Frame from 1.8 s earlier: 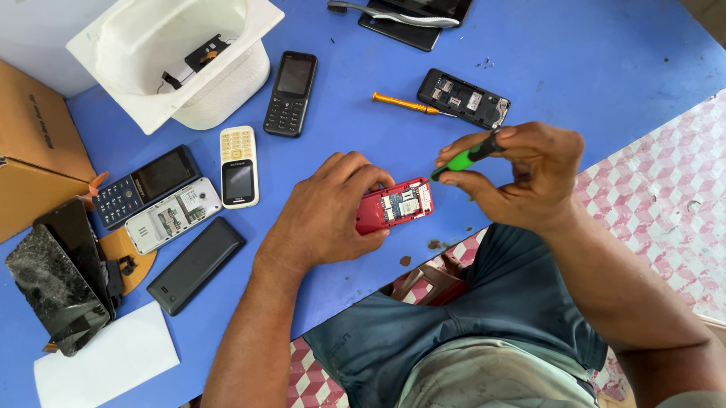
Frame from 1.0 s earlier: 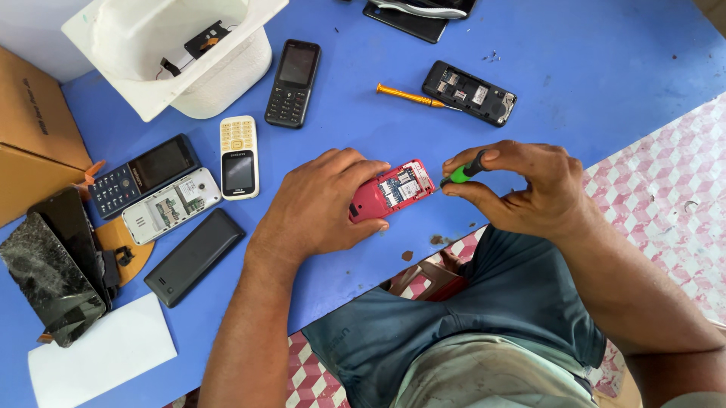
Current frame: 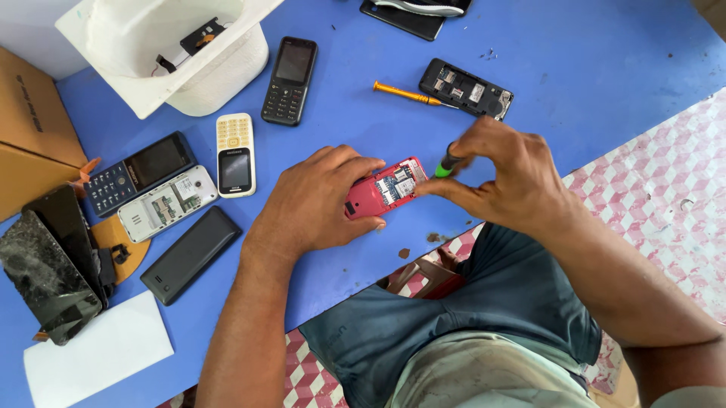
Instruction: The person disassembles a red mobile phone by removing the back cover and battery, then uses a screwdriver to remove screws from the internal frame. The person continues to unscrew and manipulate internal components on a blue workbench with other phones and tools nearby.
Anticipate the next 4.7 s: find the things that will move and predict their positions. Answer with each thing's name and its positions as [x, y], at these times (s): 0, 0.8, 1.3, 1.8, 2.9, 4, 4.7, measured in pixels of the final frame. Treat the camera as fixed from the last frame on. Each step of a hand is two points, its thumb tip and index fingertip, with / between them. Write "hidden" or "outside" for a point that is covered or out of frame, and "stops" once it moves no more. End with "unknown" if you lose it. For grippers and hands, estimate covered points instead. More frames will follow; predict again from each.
green and black screwdriver: [445, 168] [466, 168] [438, 171] [444, 161] [440, 166] [443, 166] [471, 154]
right hand: [420, 194]/[452, 147] [446, 186]/[499, 148] [426, 185]/[468, 143] [438, 180]/[476, 138] [422, 199]/[467, 151] [439, 180]/[473, 144] [456, 167]/[509, 126]

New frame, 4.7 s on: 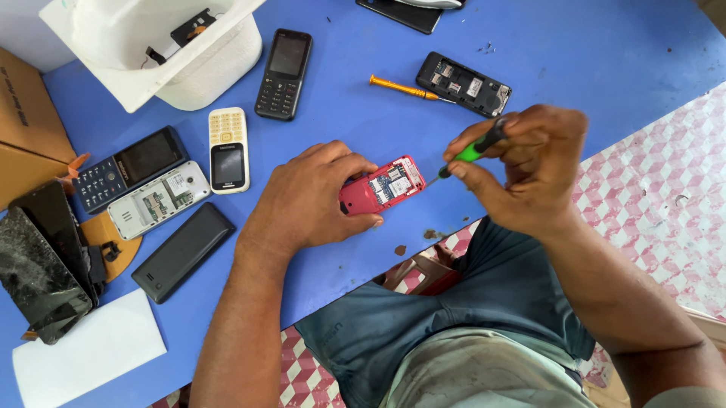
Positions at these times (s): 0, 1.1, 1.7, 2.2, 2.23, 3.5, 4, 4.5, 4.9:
green and black screwdriver: [470, 152] [419, 176] [403, 202] [393, 196] [394, 196] [404, 189] [401, 195] [422, 169] [415, 180]
left hand: [374, 225]/[368, 172] [373, 194]/[364, 164] [377, 228]/[369, 182] stops
right hand: [454, 165]/[509, 124] [414, 197]/[439, 161] [398, 219]/[419, 201] [388, 216]/[400, 191] [389, 218]/[402, 188] [393, 210]/[416, 181] [399, 213]/[417, 183] [412, 186]/[446, 144] [408, 200]/[426, 167]

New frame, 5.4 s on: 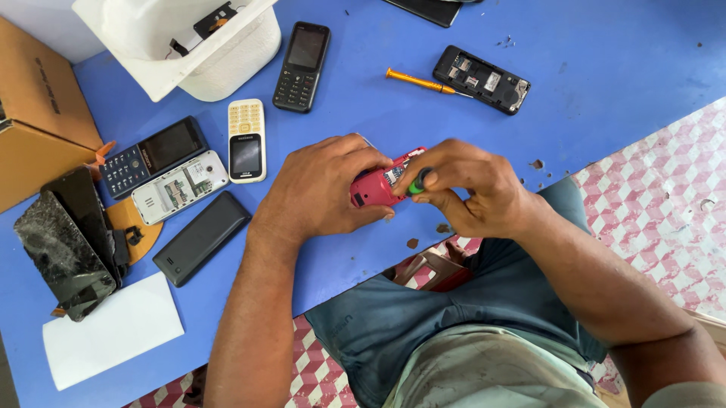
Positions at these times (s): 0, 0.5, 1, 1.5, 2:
green and black screwdriver: [416, 185] [408, 192] [395, 201] [405, 194] [439, 167]
right hand: [414, 197]/[423, 181] [403, 204]/[413, 178] [404, 209]/[407, 196] [407, 207]/[414, 200] [429, 188]/[466, 152]

